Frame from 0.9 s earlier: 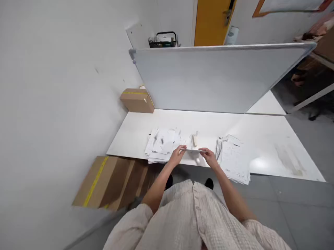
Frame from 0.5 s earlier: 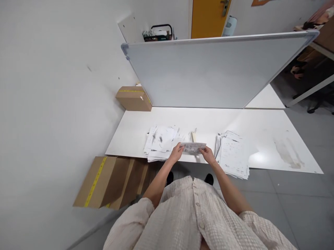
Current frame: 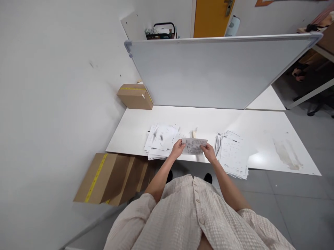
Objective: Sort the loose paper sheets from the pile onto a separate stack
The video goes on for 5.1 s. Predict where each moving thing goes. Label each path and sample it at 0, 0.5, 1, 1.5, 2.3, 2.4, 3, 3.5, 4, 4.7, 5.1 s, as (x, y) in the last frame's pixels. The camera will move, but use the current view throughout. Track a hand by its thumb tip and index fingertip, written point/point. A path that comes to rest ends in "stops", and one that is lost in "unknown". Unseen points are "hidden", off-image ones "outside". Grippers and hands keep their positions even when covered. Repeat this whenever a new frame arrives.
printed form sheets with tables: (194, 146) (198, 145) (192, 150) (195, 148) (204, 154) (206, 155) (209, 151) (207, 151) (223, 149) (233, 155) (233, 155)
left hand: (186, 144)/(186, 142) (184, 144)/(186, 145) (182, 149)/(183, 145) (183, 146)/(182, 149) (190, 150)/(188, 152) (191, 151)/(190, 154) (191, 147)/(193, 142) (191, 146)/(196, 140) (186, 144)/(188, 139) (168, 146)/(167, 146) (165, 145)/(166, 148)
right hand: (201, 146)/(200, 144) (211, 147)/(214, 139) (204, 152)/(202, 151) (205, 152)/(204, 152) (212, 161)/(211, 160) (213, 163)/(212, 162) (212, 161)/(213, 161) (209, 159)/(210, 159) (225, 160)/(226, 161) (207, 163)/(208, 165) (192, 147)/(186, 152)

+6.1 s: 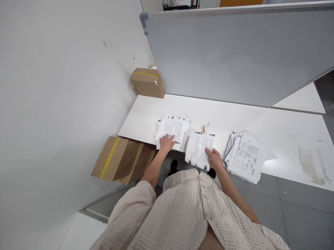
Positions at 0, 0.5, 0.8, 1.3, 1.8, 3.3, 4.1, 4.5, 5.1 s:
printed sheet with dark corner marks: (172, 130) (172, 130) (174, 129) (174, 130) (168, 127) (199, 142) (201, 142) (205, 143) (206, 144)
left hand: (176, 142)/(174, 136) (181, 145)/(181, 139) (178, 141)/(179, 142) (172, 132)/(165, 137) (162, 129)/(163, 129) (192, 142)/(194, 138) (194, 140)/(195, 139) (194, 138)/(195, 138) (195, 141)/(194, 143)
right hand: (206, 150)/(205, 147) (206, 151)/(205, 148) (207, 151)/(206, 148) (205, 149)/(204, 147) (206, 150)/(205, 147) (209, 146)/(207, 144) (210, 144)/(207, 143) (214, 144)/(212, 140) (214, 145)/(212, 143)

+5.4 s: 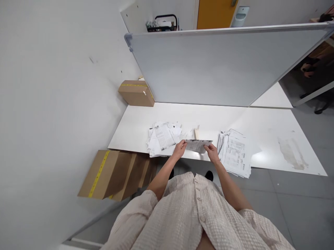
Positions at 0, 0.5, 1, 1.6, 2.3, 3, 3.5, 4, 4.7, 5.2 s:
printed sheet with dark corner marks: (198, 146) (194, 144) (197, 153) (207, 154) (207, 149) (219, 150) (233, 153) stops
grayish printed sheet: (164, 136) (164, 136) (164, 136) (164, 136) (164, 136) (164, 136) (164, 134) (177, 137) (195, 149) (192, 150)
left hand: (186, 143)/(187, 146) (183, 141)/(181, 145) (188, 149)/(189, 150) (198, 154)/(197, 153) (196, 146)/(194, 140) (188, 144)/(190, 139) (174, 145)/(171, 139) (175, 151)/(178, 148) (174, 150)/(171, 148) (172, 154)/(169, 151)
right hand: (205, 145)/(203, 144) (204, 149)/(203, 148) (205, 155)/(205, 157) (214, 158)/(214, 159) (214, 153)/(214, 154) (226, 156)/(226, 157) (243, 158)/(250, 158) (194, 144)/(188, 148) (202, 150)/(201, 149) (198, 151)/(196, 150)

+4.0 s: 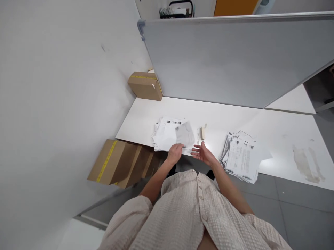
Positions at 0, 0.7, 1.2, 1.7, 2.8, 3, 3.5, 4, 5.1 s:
grayish printed sheet: (185, 135) (202, 149) (198, 150) (199, 150) hidden hidden hidden hidden hidden
blank white sheet: (169, 136) (169, 136) (169, 136) (170, 133) (196, 148) (197, 145) (203, 142) (203, 147) (205, 143)
left hand: (180, 148)/(184, 145) (178, 147)/(176, 144) (176, 150)/(174, 147) (172, 145)/(170, 149) (202, 165)/(203, 165) (189, 147)/(189, 143) (189, 139)/(188, 144) (192, 142)/(193, 142) (193, 140)/(191, 143)
right hand: (200, 143)/(194, 146) (207, 150)/(206, 149) (203, 151)/(202, 149) (203, 151)/(202, 150) (201, 149)/(200, 148) (205, 149)/(203, 149) (210, 147)/(207, 145) stops

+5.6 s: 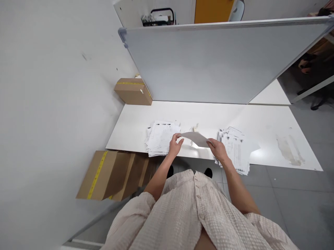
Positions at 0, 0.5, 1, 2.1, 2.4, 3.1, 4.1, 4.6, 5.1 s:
blank white sheet: (194, 138) (193, 145) (194, 146) (208, 155) (209, 154) (207, 148) (234, 153) stops
left hand: (183, 140)/(181, 135) (184, 145)/(186, 140) (185, 145)/(188, 145) (189, 149)/(191, 148) (190, 146)/(193, 144) (191, 144)/(196, 137) (172, 147)/(165, 140) (171, 149)/(166, 143) (162, 145)/(164, 147)
right hand: (207, 142)/(205, 142) (206, 148)/(204, 148) (208, 148)/(204, 148) (216, 160)/(216, 160) (214, 160)/(213, 160) (211, 154)/(211, 155) (241, 152)/(248, 151) (203, 153)/(202, 149) (198, 156)/(197, 154)

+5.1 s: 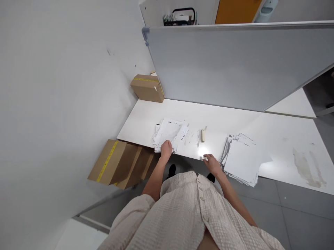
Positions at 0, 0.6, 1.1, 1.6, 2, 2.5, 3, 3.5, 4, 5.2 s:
white sheet with smudged border: (170, 133) (179, 145) (197, 153) (202, 154) (199, 153) (200, 144) hidden hidden hidden hidden
printed sheet with circle mark: hidden (169, 135) (169, 135) (169, 135) (171, 136) (190, 143) (203, 142) (204, 147) (206, 148) (210, 152)
left hand: (169, 142)/(171, 145) (168, 140)/(168, 140) (179, 153)/(178, 156) (178, 149)/(173, 142) (171, 141)/(172, 141) (191, 158)/(196, 156) (186, 144)/(184, 138) (189, 144)/(191, 142) (190, 143)/(192, 143) (198, 149)/(197, 146)
right hand: (204, 159)/(203, 156) (193, 146)/(185, 151) (203, 150)/(204, 151) (208, 153)/(208, 154) (205, 152)/(204, 152) (202, 144)/(198, 146) (205, 149)/(204, 146) (208, 148)/(207, 146) (208, 149)/(207, 146) (215, 153)/(214, 153)

